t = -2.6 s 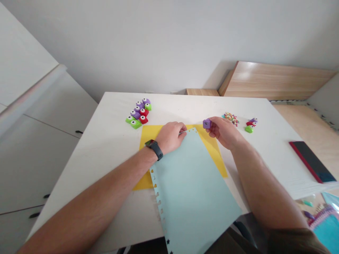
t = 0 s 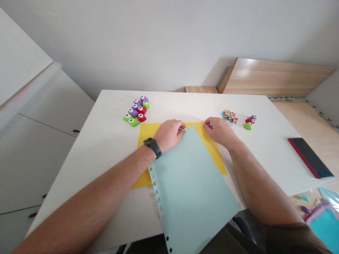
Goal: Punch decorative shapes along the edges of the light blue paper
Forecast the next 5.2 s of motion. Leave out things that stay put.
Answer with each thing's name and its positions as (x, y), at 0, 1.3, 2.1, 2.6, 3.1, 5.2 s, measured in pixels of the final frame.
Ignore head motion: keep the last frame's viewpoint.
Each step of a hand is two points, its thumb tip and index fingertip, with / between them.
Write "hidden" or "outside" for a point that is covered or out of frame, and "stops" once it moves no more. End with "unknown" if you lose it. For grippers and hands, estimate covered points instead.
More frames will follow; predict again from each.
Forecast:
purple craft punch: (210, 126) (221, 119) hidden hidden (212, 123) hidden
left hand: (184, 131)/(184, 130) (184, 131)/(184, 130) (184, 131)/(184, 130) (184, 130)/(184, 131) (185, 128)/(183, 129) (163, 141)/(161, 143)
right hand: (206, 125)/(205, 127) (215, 120)/(213, 118) (209, 116)/(207, 120) (212, 112)/(211, 118) (211, 116)/(208, 120) (223, 112)/(219, 118)

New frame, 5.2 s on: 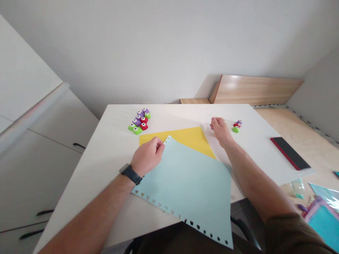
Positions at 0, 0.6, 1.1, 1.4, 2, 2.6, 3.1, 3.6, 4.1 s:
light blue paper sheet: (188, 185) (189, 173) (191, 176) (190, 176) (190, 174) (195, 170) (193, 171) (193, 172) (195, 174)
red craft punch: (144, 126) (144, 126) (144, 126) (145, 126) (171, 126) (173, 131) (172, 132) (171, 134) (170, 139)
right hand: (213, 118)/(211, 123) (186, 143)/(185, 140) (151, 128)/(146, 123) (147, 126)/(145, 126) (173, 124)/(175, 126) (174, 129)/(176, 130) (173, 132)/(174, 132) (172, 134)/(173, 133) (171, 140)/(171, 139)

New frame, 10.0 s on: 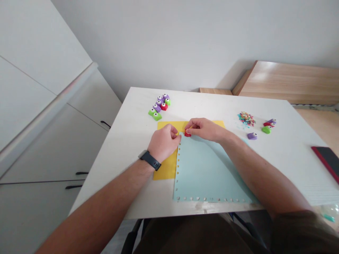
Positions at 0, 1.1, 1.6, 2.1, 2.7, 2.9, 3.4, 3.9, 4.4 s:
left hand: (179, 136)/(177, 134) (178, 135)/(176, 134) (186, 126)/(187, 126) (193, 122)/(190, 125) (192, 124)/(188, 126) (190, 122)/(188, 126) (182, 133)/(182, 129) (180, 134)/(182, 132) (181, 133)/(181, 134)

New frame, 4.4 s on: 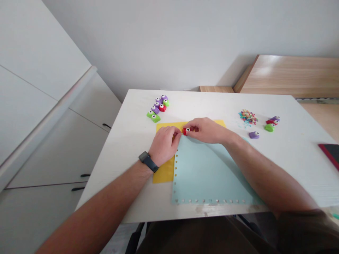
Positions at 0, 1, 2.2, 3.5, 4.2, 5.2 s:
red craft punch: (186, 131) (185, 128) (193, 128) stops
left hand: (180, 134)/(180, 136) (180, 134)/(179, 135) (184, 137)/(184, 137) (186, 139)/(186, 140) stops
right hand: (188, 132)/(184, 133) (189, 128)/(183, 128) (189, 130)/(189, 132) stops

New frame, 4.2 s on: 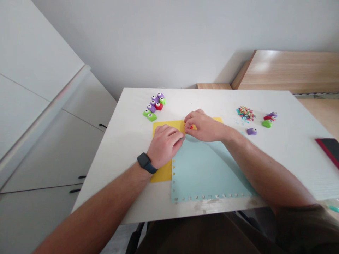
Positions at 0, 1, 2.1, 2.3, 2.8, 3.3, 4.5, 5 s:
left hand: (183, 138)/(183, 140) (183, 138)/(183, 140) (183, 138)/(182, 139) (183, 138)/(182, 139) (183, 136)/(181, 136) (184, 135)/(182, 133) stops
right hand: (187, 130)/(188, 134) (187, 130)/(188, 133) (185, 128)/(184, 131) (184, 128)/(184, 131) (185, 128)/(185, 130) (185, 129)/(185, 131) (188, 124)/(187, 127) (244, 108)/(243, 109)

